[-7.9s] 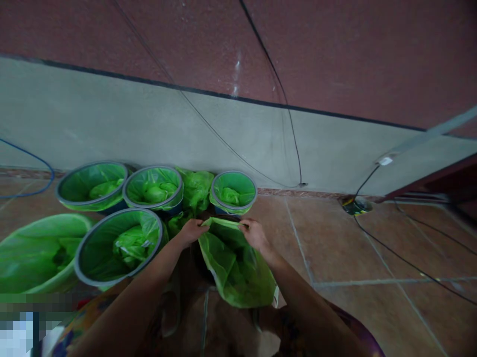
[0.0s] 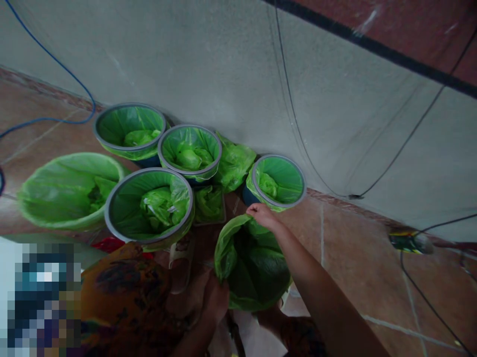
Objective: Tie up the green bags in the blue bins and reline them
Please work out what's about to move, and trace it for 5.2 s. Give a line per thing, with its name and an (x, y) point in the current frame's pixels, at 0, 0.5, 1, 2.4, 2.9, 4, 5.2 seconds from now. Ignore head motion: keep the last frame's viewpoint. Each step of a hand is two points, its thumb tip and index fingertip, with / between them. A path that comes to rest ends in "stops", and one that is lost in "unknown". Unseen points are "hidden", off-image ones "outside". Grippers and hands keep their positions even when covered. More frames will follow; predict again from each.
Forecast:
green plastic bag: (253, 263) (252, 265) (249, 270) (240, 259) (241, 254) (251, 253) (253, 253)
small dark waste bin: (253, 265) (252, 267) (249, 273) (242, 260) (242, 255) (251, 255) (253, 255)
left hand: (223, 280)/(227, 267) (223, 280)/(228, 268) (222, 242)/(207, 218) (244, 207)/(241, 207) (234, 215)/(232, 211) (238, 223)/(237, 225) (248, 214)/(247, 204)
right hand: (247, 212)/(246, 216) (247, 221)/(240, 219) (264, 239)/(265, 223) (263, 211)/(259, 210) (269, 222)/(266, 223) (270, 217)/(266, 213) (286, 221)/(282, 218)

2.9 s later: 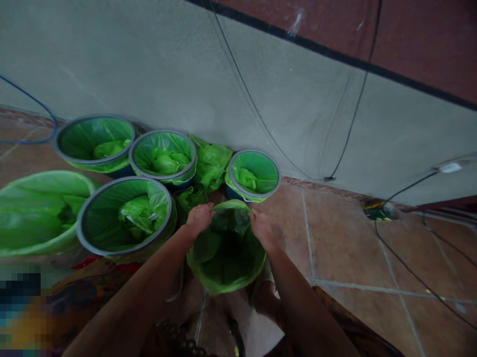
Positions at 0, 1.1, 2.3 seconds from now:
green plastic bag: (227, 248) (236, 245) (237, 245)
small dark waste bin: (227, 249) (236, 247) (237, 247)
left hand: (215, 213)/(213, 209) (219, 219)/(220, 221) (227, 209)/(226, 200)
right hand: (250, 214)/(248, 215) (250, 209)/(247, 206) (263, 209)/(260, 208)

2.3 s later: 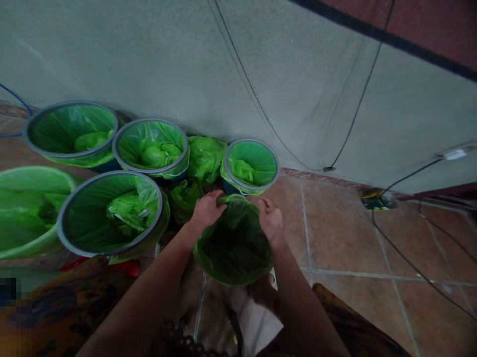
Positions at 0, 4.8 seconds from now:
green plastic bag: (233, 241) (266, 284)
small dark waste bin: (233, 243) (265, 288)
left hand: (223, 204)/(221, 195) (233, 231)/(228, 231)

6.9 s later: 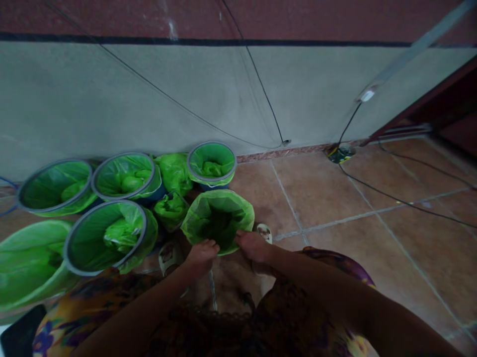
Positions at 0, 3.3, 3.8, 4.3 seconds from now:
green plastic bag: (218, 222) (217, 233) stops
small dark waste bin: (218, 225) (218, 235) stops
left hand: (209, 256)/(214, 258) (195, 225)/(183, 217) (192, 208)/(193, 213) (194, 209)/(196, 202)
right hand: (242, 247)/(239, 248) (243, 232)/(245, 223) (240, 219)/(241, 221) (231, 203)/(233, 198)

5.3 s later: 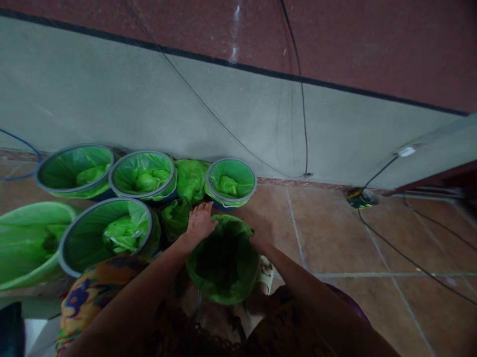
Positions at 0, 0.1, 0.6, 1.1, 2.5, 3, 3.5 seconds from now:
green plastic bag: (224, 259) (221, 260) (221, 262) (221, 262) (220, 255) (207, 255) (206, 256)
small dark waste bin: (224, 261) (221, 262) (221, 264) (221, 264) (220, 257) (207, 257) (206, 258)
left hand: (215, 221)/(212, 204) (213, 219)/(208, 203) (217, 226)/(217, 221) (211, 222)/(213, 221) (208, 221)/(211, 208) (212, 217)/(217, 212) (206, 218)/(210, 219)

